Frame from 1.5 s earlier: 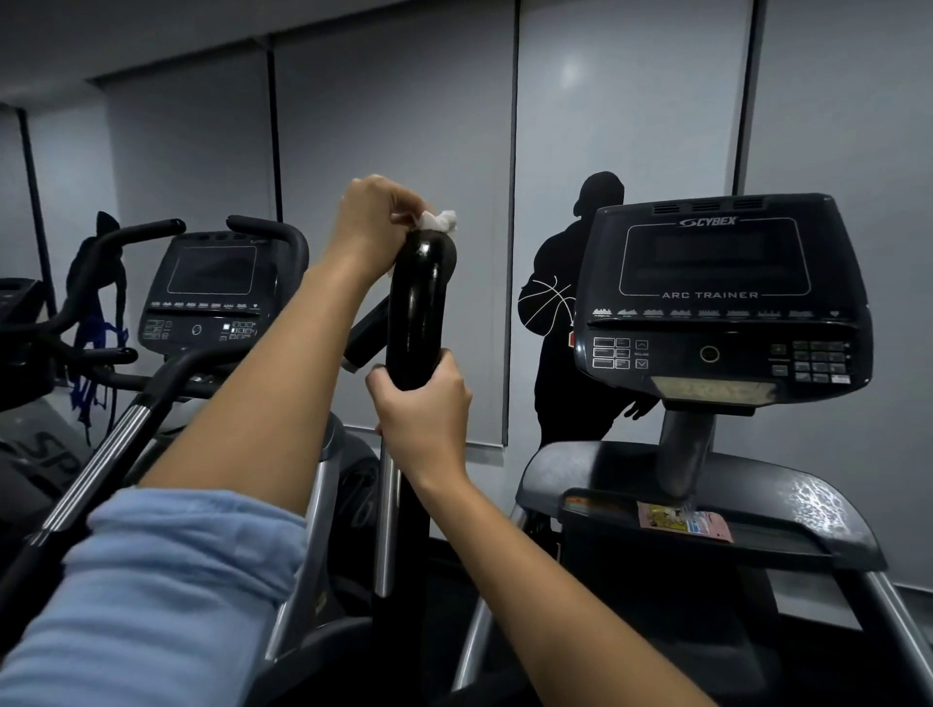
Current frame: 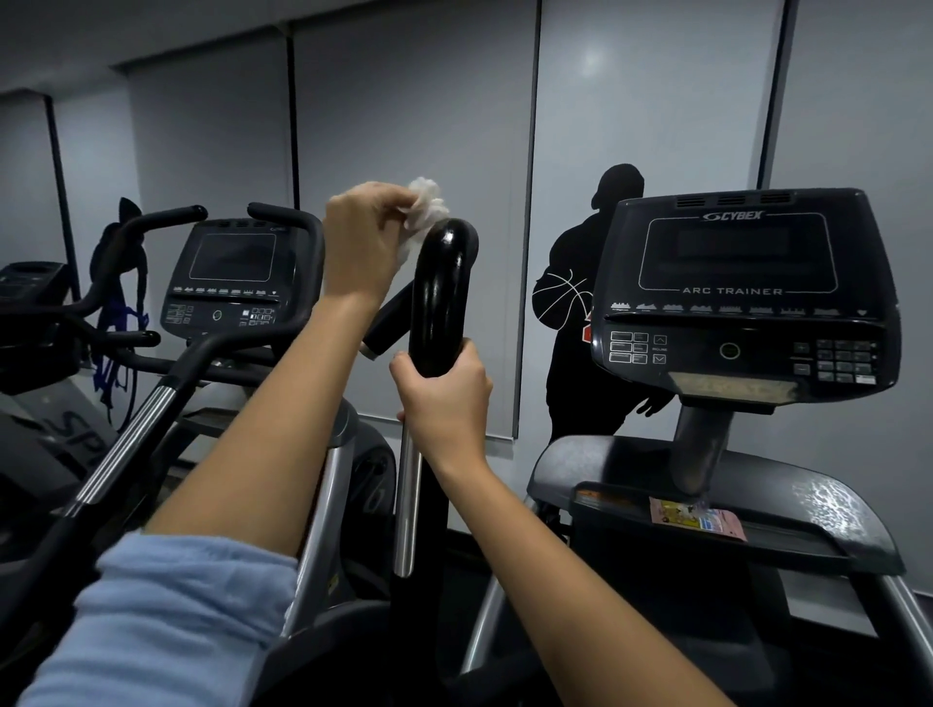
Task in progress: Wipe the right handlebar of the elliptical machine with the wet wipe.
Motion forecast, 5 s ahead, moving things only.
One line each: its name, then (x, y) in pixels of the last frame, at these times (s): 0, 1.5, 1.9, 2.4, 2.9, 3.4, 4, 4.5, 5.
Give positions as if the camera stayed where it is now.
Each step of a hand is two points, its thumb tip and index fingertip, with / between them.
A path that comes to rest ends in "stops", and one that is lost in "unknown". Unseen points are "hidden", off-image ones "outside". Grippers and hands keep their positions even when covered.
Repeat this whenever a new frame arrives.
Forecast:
white wet wipe: (423, 208) (414, 252) (376, 313) (391, 300) (398, 291) (399, 293) (410, 267) (370, 324) (349, 344)
left hand: (409, 206)/(421, 207) (404, 270)/(406, 293) (359, 339)/(360, 342) (385, 341)/(392, 338) (376, 315)/(385, 308) (381, 298)/(385, 309) (408, 292)/(417, 286) (336, 374)/(359, 346) (324, 385)/(341, 370)

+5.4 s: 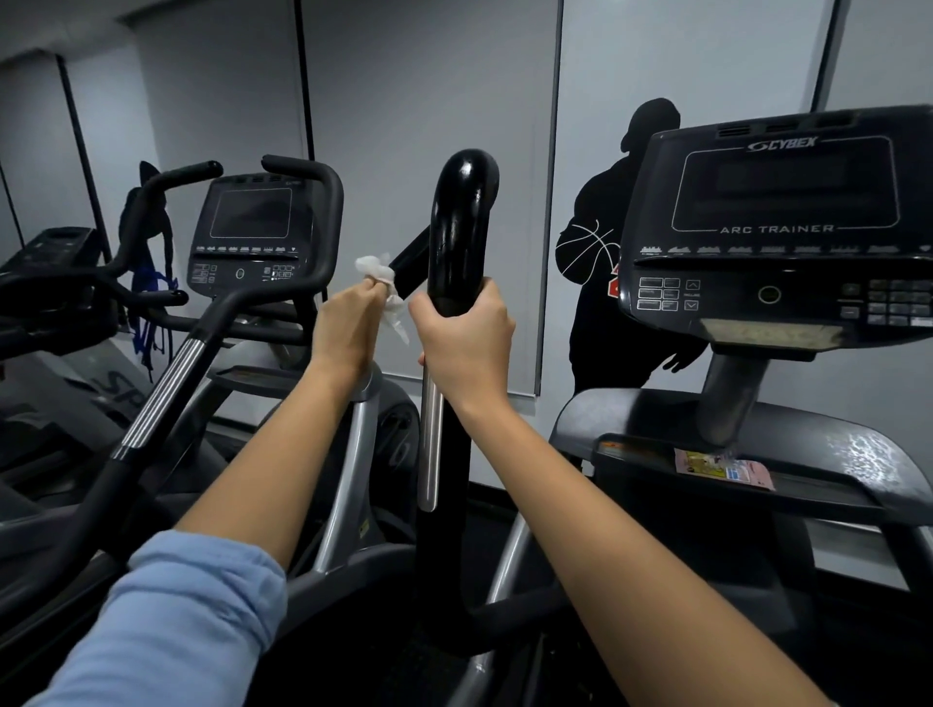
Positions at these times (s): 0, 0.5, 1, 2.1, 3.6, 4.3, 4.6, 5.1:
white wet wipe: (382, 284) (402, 352) (372, 294) (404, 256) (484, 302) (453, 209) (488, 209) (501, 152)
left hand: (358, 309)/(375, 293) (374, 346)/(389, 349) (347, 309)/(368, 303) (379, 299)/(397, 273) (494, 401)/(422, 333) (479, 408)/(425, 337) (481, 409)/(426, 339) (488, 408)/(429, 340)
right hand: (413, 291)/(439, 301) (416, 290)/(441, 300) (414, 287)/(439, 302) (416, 290)/(441, 300) (471, 364)/(468, 299) (466, 224)/(455, 218) (504, 235)/(489, 210) (531, 178)/(504, 153)

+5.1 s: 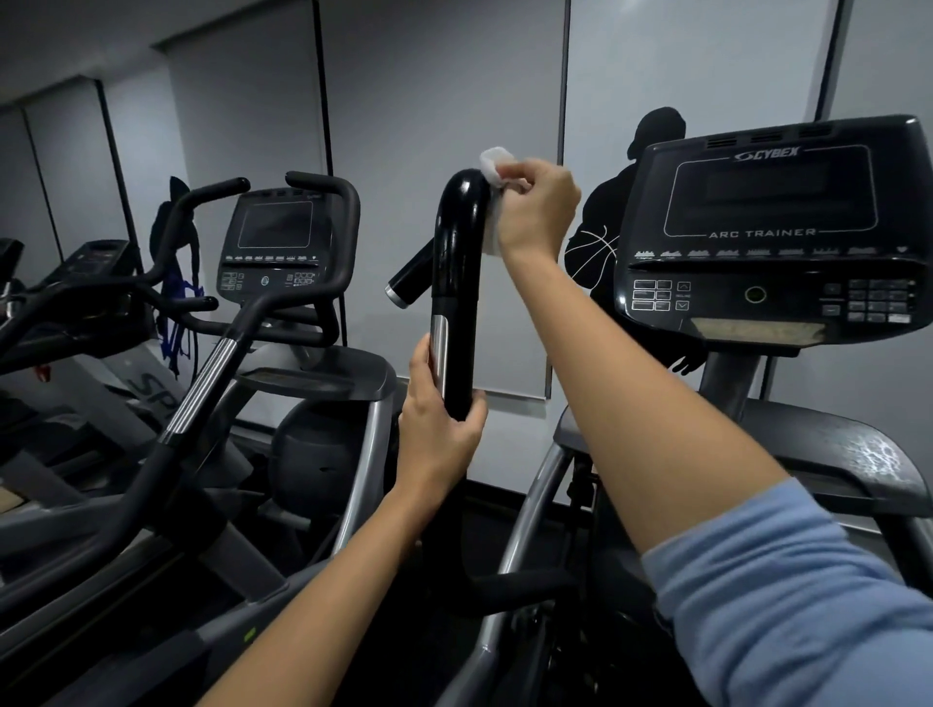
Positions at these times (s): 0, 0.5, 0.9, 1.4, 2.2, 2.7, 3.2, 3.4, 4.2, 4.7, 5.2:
white wet wipe: (496, 172) (484, 169) (487, 183) (499, 228) (504, 238) (498, 202) (489, 161) (493, 179) (461, 221) (442, 289) (432, 303)
left hand: (484, 393)/(434, 334) (483, 329)/(457, 314) (484, 330)/(459, 311) (484, 329)/(461, 310) (486, 330)/(460, 306) (484, 329)/(461, 308) (486, 330)/(461, 305) (484, 329)/(461, 306) (509, 477)/(449, 446) (471, 480)/(450, 473) (472, 481)/(449, 468)
right hand: (521, 193)/(498, 173) (508, 188)/(485, 176) (508, 210)/(491, 190) (512, 226)/(502, 212) (519, 238)/(508, 227) (517, 213)/(494, 196) (512, 189)/(492, 172) (514, 204)/(491, 188) (482, 239)/(463, 227) (492, 309)/(460, 308) (470, 308)/(462, 341)

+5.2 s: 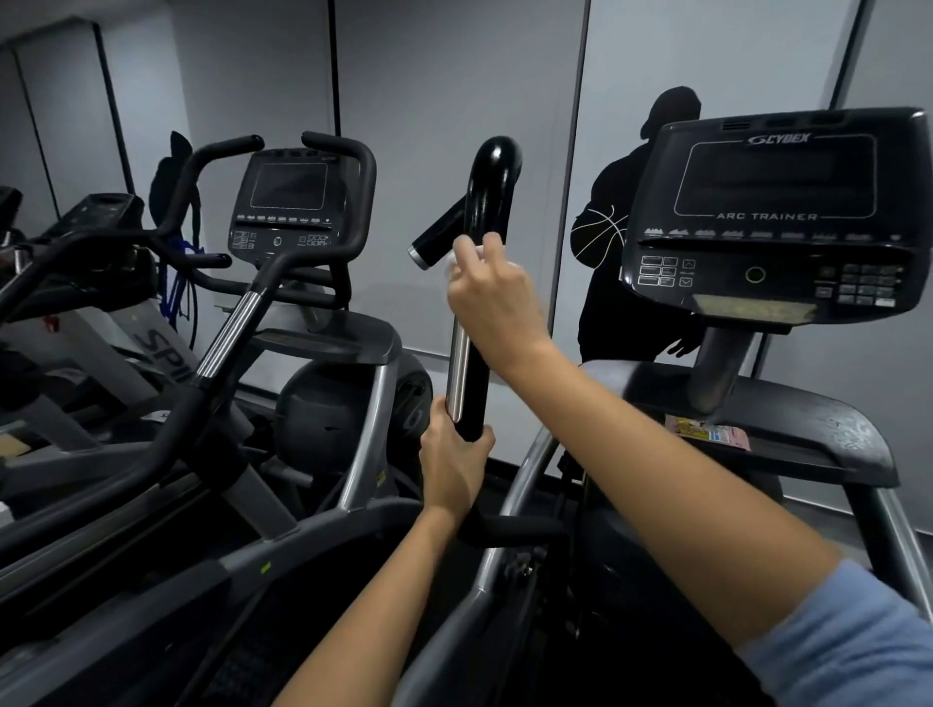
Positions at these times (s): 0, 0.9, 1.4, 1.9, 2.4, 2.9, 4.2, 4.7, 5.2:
white wet wipe: (464, 259) (484, 282) (466, 276) (484, 279) (504, 275) hidden (470, 343) (474, 347) (486, 346)
left hand: (488, 425)/(469, 412) (493, 435)/(462, 411) (486, 444)/(474, 439) (487, 443)/(471, 446) (486, 442)/(473, 437) (487, 439)/(471, 434) (463, 445)/(476, 420) (459, 459)/(480, 453) (479, 475)/(470, 451)
right hand: (500, 265)/(487, 297) (488, 340)/(485, 356) (504, 318)/(475, 297) (496, 309)/(478, 282) (515, 281)/(502, 283) (476, 261)/(476, 281) (417, 402)/(452, 341) (425, 407)/(457, 347) (431, 399)/(475, 341)

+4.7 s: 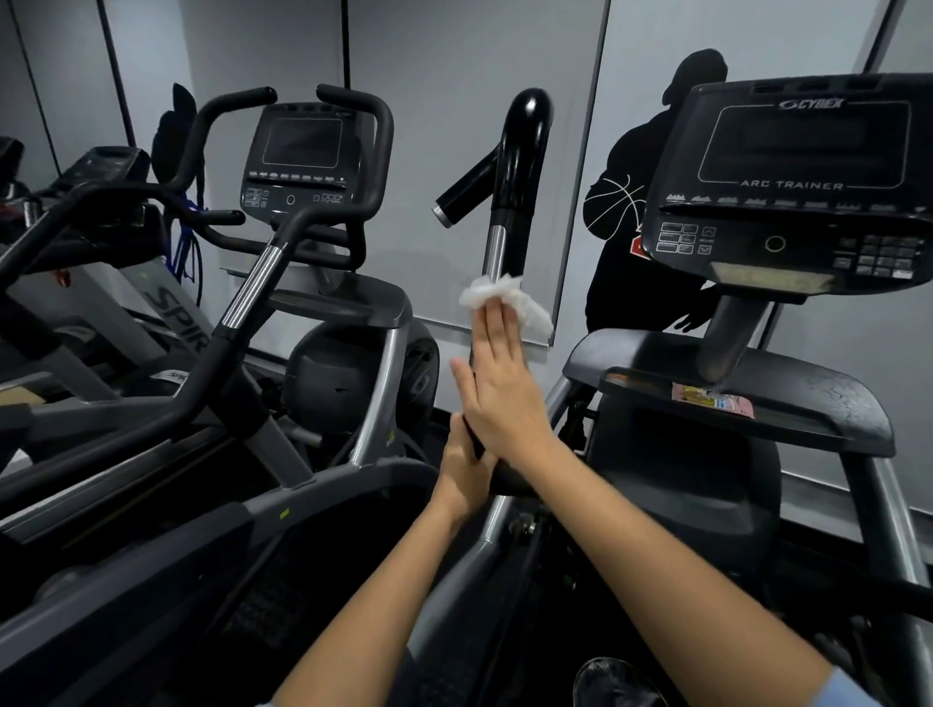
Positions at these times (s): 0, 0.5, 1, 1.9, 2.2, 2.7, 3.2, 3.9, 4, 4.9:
white wet wipe: (503, 299) (514, 299) (495, 333) (481, 406) (484, 441) (495, 430) (507, 408) (507, 437) (508, 405) (491, 393)
left hand: (483, 408)/(502, 404) (501, 424)/(492, 403) (488, 420)/(496, 408) (520, 272)/(487, 246) (518, 275)/(486, 249) (520, 280)/(484, 251) (517, 285)/(483, 253) (515, 288)/(483, 254) stops
right hand: (455, 355)/(486, 299) (460, 349)/(504, 294) (456, 392)/(470, 336) (456, 454)/(464, 405) (461, 499)/(470, 447) (454, 483)/(478, 425) (456, 458)/(503, 400) (460, 483)/(509, 419) (460, 443)/(516, 386) (447, 450)/(459, 396)

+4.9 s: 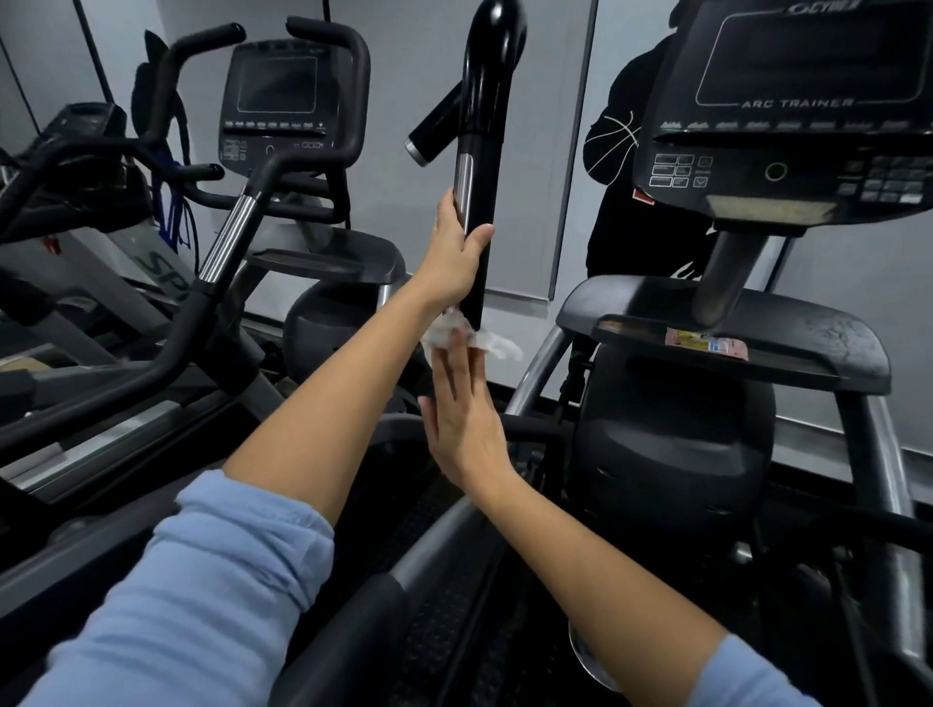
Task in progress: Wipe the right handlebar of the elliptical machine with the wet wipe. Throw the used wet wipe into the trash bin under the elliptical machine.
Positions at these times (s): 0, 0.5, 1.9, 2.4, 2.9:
white wet wipe: (466, 335) (465, 357) (689, 524) (671, 541) (651, 608)
left hand: (487, 229)/(455, 193) (486, 230)/(455, 194) (675, 519)/(662, 507) (654, 538)/(660, 528) (635, 607)/(642, 604)
right hand: (423, 393)/(434, 339) (457, 428)/(438, 360) (710, 511)/(703, 506) (685, 548)/(688, 537) (661, 620)/(658, 604)

